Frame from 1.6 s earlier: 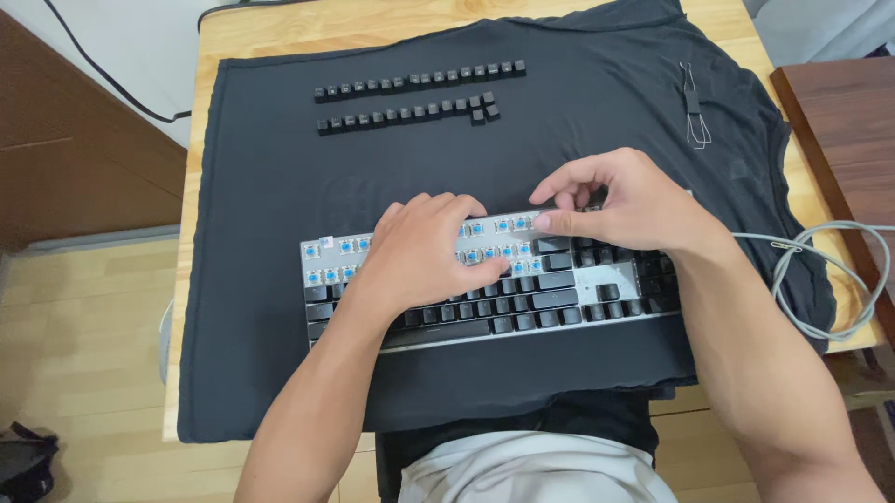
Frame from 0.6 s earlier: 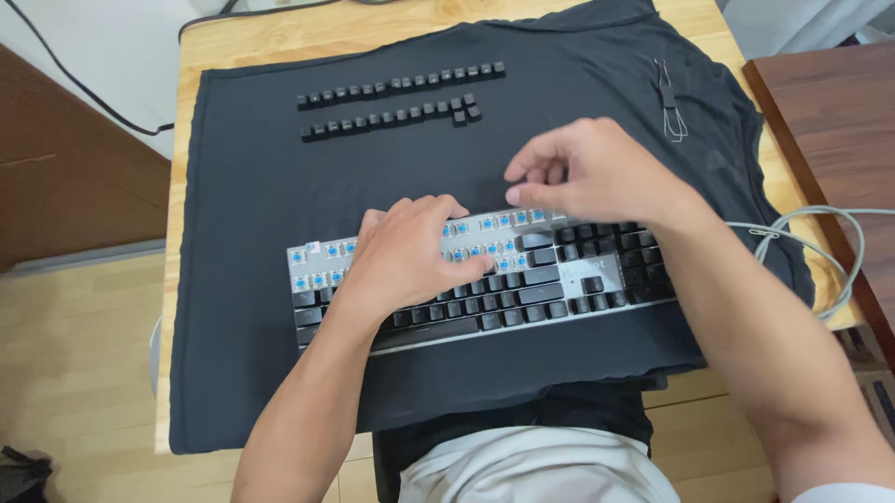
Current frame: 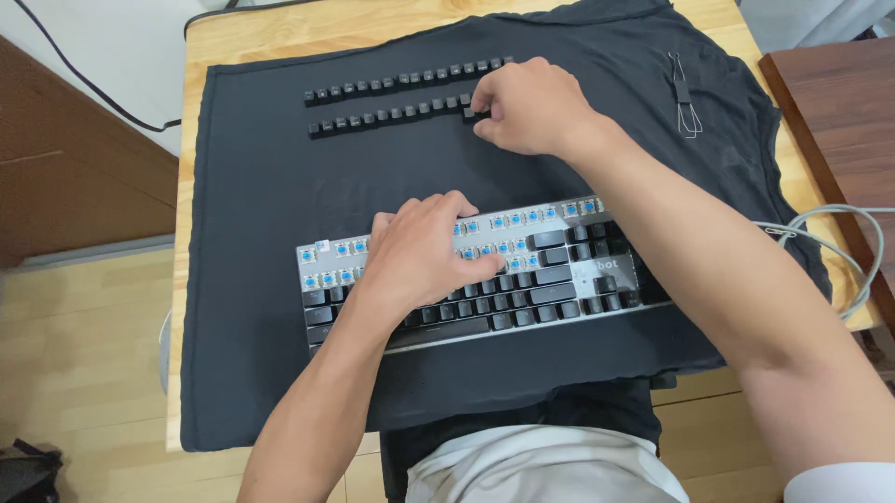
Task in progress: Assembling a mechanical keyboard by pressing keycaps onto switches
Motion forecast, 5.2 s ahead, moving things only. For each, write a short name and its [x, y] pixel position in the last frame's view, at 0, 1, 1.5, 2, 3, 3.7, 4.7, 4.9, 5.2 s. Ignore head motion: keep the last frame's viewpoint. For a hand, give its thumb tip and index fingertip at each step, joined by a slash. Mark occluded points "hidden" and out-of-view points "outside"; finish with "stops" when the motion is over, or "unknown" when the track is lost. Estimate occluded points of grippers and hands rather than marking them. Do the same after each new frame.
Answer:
black keycap: [470, 115] [470, 127] [520, 251] [522, 260] hidden hidden hidden hidden hidden
black keycap: [483, 109] [483, 109] [483, 109] [483, 109] [483, 109] [483, 109] [533, 154] [549, 187] [537, 244]
left hand: [501, 263]/[471, 222] [504, 260]/[478, 218] [505, 245]/[477, 215] [509, 263]/[478, 219] [517, 266]/[473, 222] [517, 269]/[508, 219] [513, 262]/[532, 258] [516, 264]/[516, 273] [518, 261]/[521, 265]
right hand: [485, 124]/[478, 111] [473, 137]/[474, 128] [529, 260]/[524, 245] [521, 274]/[519, 260] [555, 227]/[553, 205] [497, 127]/[506, 113] [541, 163]/[529, 145] [562, 191]/[546, 178] [542, 249]/[541, 244]

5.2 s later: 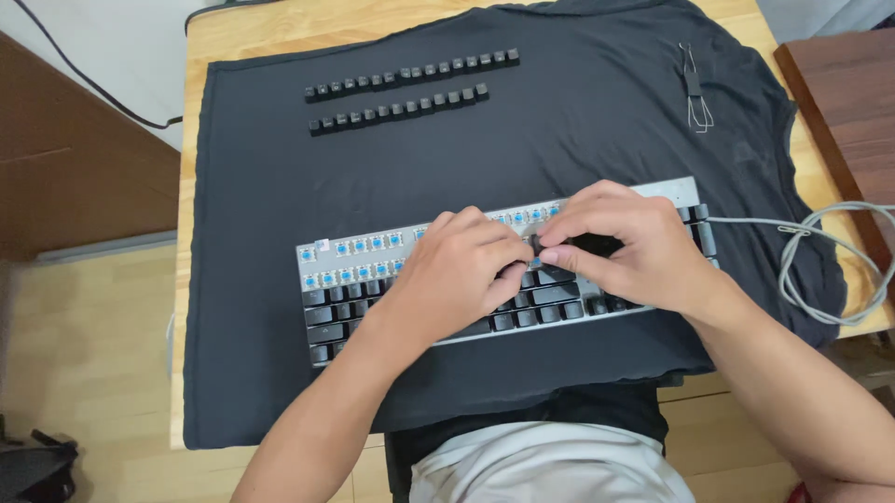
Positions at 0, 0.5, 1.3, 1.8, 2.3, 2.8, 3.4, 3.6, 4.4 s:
black keycap: [481, 91] [481, 91] [481, 91] [481, 91] [481, 91] [481, 90] [512, 154] [523, 214] [519, 244]
left hand: [518, 261]/[522, 265] [519, 293]/[523, 267] [526, 321]/[515, 275] [524, 324]/[536, 278] [517, 331]/[531, 284] stops
right hand: [542, 249]/[541, 245] [537, 260]/[535, 263] [542, 278]/[537, 270] [545, 287]/[531, 265] [512, 147]/[508, 118] [487, 100]/[480, 80] [522, 153]/[510, 148] [534, 212]/[524, 209] [527, 240]/[519, 243]

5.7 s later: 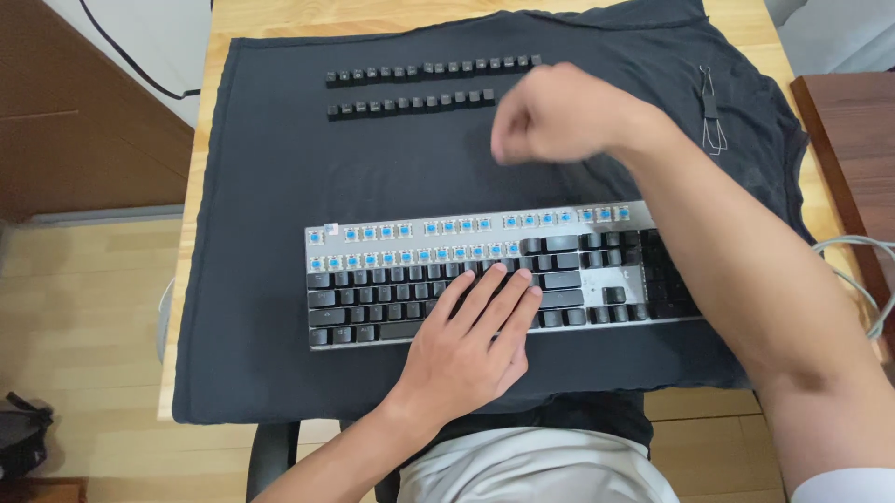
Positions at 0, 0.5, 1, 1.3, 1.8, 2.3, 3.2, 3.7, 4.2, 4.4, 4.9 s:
black keycap: [488, 95] [490, 94] [500, 96] [512, 230] [512, 246] stops
black keycap: [474, 96] [474, 96] [474, 96] [474, 96] [474, 96] [474, 96] [474, 96] [474, 96] [477, 95] [477, 96] [498, 161]
left hand: [518, 329]/[537, 292] [517, 328]/[537, 293] [512, 326]/[530, 291] [511, 324]/[500, 272] [514, 323]/[497, 265] [510, 326]/[490, 262] [477, 344]/[451, 252] [482, 337]/[449, 255] stops
right hand: [513, 147]/[502, 157] [494, 103]/[488, 79] [504, 104]/[499, 85] [522, 233]/[522, 241] [525, 254]/[518, 246] [520, 270]/[517, 249] [515, 274]/[515, 254] [502, 155]/[507, 150] [483, 107]/[479, 89] [484, 104]/[477, 93] [504, 167]/[507, 162]

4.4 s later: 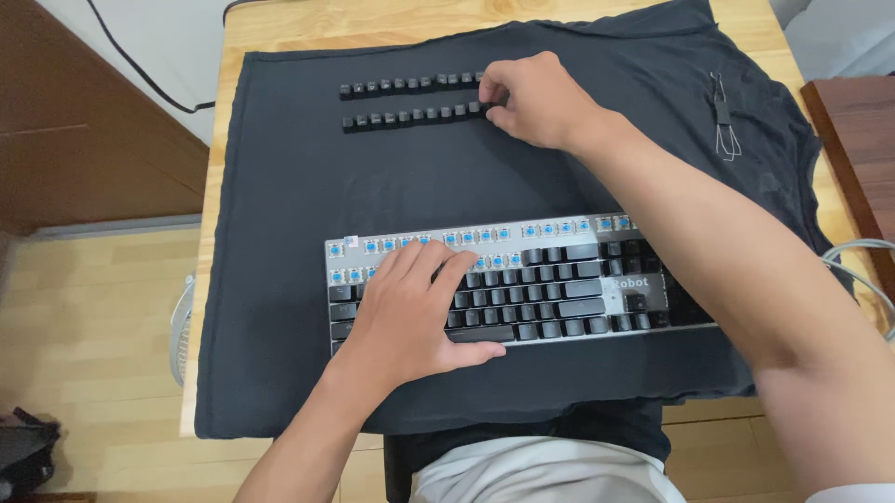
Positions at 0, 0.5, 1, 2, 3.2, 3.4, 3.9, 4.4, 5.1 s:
black keycap: [488, 106] [515, 172] [514, 258] stops
black keycap: [474, 108] [474, 108] [474, 108] [474, 108] [474, 108] [474, 108] [474, 107] [502, 225] [505, 256]
left hand: [503, 350]/[470, 264] [502, 347]/[471, 265] [504, 345]/[480, 262] [503, 348]/[481, 260] [504, 347]/[482, 258] [503, 347]/[481, 258] [503, 346]/[481, 258] [505, 347]/[480, 250] [504, 344]/[491, 267]
right hand: [495, 114]/[488, 103] [521, 177]/[524, 173] [525, 263]/[515, 255] [525, 280]/[516, 265] [507, 121]/[501, 112] [490, 116]/[485, 96] [483, 110]/[479, 103] [508, 226]/[509, 221] [508, 270]/[498, 256]

